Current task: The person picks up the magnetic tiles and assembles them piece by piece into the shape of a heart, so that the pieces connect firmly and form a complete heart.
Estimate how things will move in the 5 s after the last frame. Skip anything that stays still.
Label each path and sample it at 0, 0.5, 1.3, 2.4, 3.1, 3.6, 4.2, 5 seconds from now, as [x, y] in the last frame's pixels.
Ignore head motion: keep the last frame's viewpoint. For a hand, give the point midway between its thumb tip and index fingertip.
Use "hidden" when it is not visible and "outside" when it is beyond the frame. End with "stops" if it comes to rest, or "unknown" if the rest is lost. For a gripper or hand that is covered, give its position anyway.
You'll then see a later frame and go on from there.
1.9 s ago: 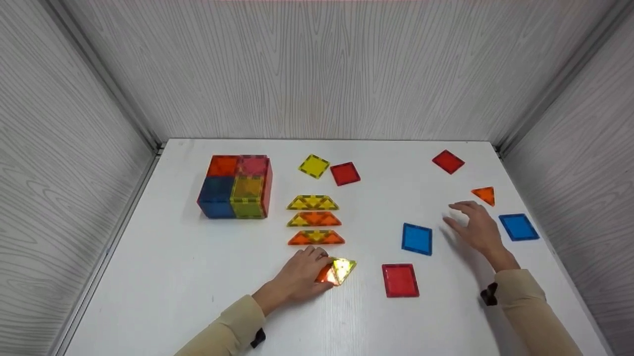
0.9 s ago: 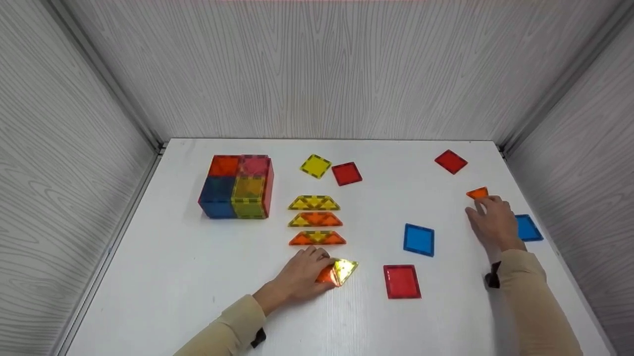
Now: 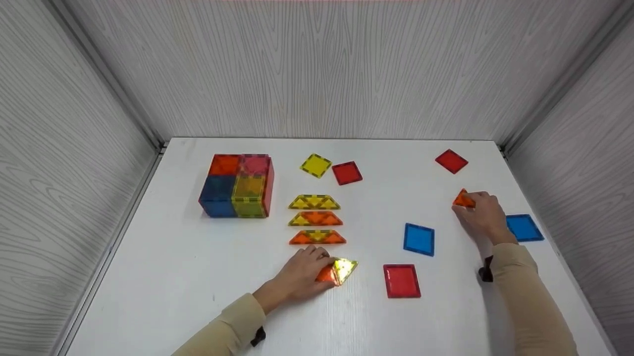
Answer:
orange triangle tile: [463, 200] [456, 201] [409, 225] [361, 265] [350, 274] [351, 274] [346, 278] [342, 266]
joined orange and yellow triangle pair: [336, 271] [335, 271] [331, 271] [326, 271] [329, 270] [331, 271] [326, 273] [323, 265]
left hand: [332, 267] [333, 267] [327, 268] [322, 267] [326, 267] [327, 267] [322, 264] [312, 258]
right hand: [456, 198] [445, 199] [399, 225] [350, 263] [346, 267] [343, 267] [337, 261] [339, 260]

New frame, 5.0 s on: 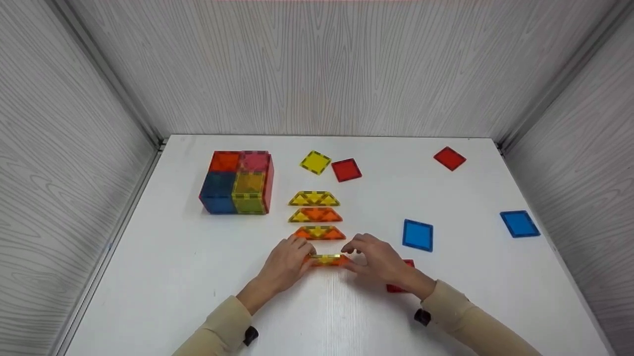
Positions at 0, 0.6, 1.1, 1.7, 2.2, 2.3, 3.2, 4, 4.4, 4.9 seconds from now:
orange triangle tile: [342, 261] [344, 261] [345, 261] [351, 262] stops
red square tile: [401, 277] [399, 276] [396, 270] [374, 249] [365, 245] [365, 244] [361, 246] stops
left hand: [312, 253] [313, 253] [313, 254] [319, 255] [327, 255] [327, 255] [309, 234] [314, 226] stops
right hand: [339, 255] [386, 270] [383, 267] [364, 246] [355, 242] [355, 240] [352, 241] [348, 240] [352, 239] [402, 231]

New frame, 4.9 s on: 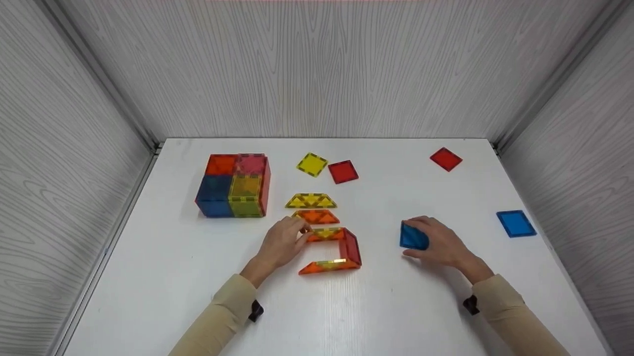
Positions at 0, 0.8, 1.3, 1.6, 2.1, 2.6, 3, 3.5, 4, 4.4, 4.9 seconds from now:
blue square tile: [414, 235] [403, 235] [363, 230] [341, 242] [331, 245] stops
blue square tile: [516, 223] [516, 223] [516, 223] [516, 223] [516, 223] [516, 223] [516, 223] [516, 223] [514, 220] [512, 221] [498, 217]
right hand: [399, 232] [400, 235] [360, 231] [340, 241] [329, 245] [344, 243] [403, 219] [473, 210] [507, 215] [507, 220] [490, 214]

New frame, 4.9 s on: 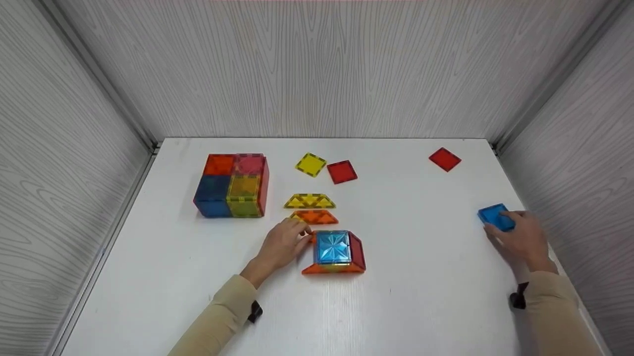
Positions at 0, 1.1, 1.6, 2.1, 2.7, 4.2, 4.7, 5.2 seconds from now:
orange tile trapezoid with yellow center: [313, 236] [311, 238] hidden hidden hidden hidden hidden [331, 240]
blue square tile: [334, 247] [334, 247] [334, 247] [334, 247] [334, 247] [332, 247] [334, 254] [333, 261]
blue square tile: [496, 218] [390, 214] [356, 232] [349, 244] [345, 246] [307, 250] [307, 254] [305, 258]
left hand: [307, 231] [307, 224] [332, 225] [340, 237] [338, 238] [307, 248] stops
right hand: [489, 215] [384, 214] [351, 232] [344, 245] [352, 241] [344, 244] [352, 233] [347, 242]

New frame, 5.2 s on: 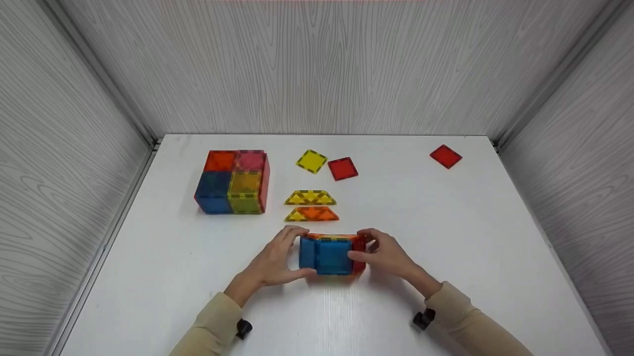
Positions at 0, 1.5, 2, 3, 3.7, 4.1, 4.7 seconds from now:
red square tile: [360, 252] [311, 258] [282, 244] [253, 215] stops
orange tile trapezoid with yellow center: [332, 236] [284, 255] [255, 240] [226, 209] stops
blue square tile: [334, 257] [284, 274] [256, 261] [227, 228] stops
left hand: [308, 245] [264, 252] [234, 239] [204, 210] [234, 202] [280, 205] [296, 205]
right hand: [348, 239] [298, 252] [271, 237] [246, 207] [280, 200] [356, 180] [423, 172]

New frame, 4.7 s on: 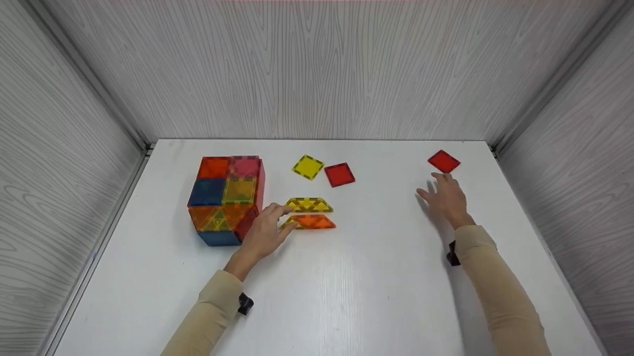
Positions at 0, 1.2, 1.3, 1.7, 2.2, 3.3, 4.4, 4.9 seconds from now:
orange tile trapezoid with yellow end: [310, 222] [310, 223] [311, 224] [318, 233] [335, 244] [351, 250] stops
red square tile: [444, 161] [443, 163] [440, 166] [429, 189] [421, 202] [380, 236] [372, 234] [372, 234]
left hand: [292, 213] [294, 219] [295, 221] [303, 229] [320, 237] [336, 242] [337, 242] [302, 194]
right hand: [421, 178] [428, 176] [428, 178] [424, 200] [411, 198] [373, 228] [364, 225] [364, 226]

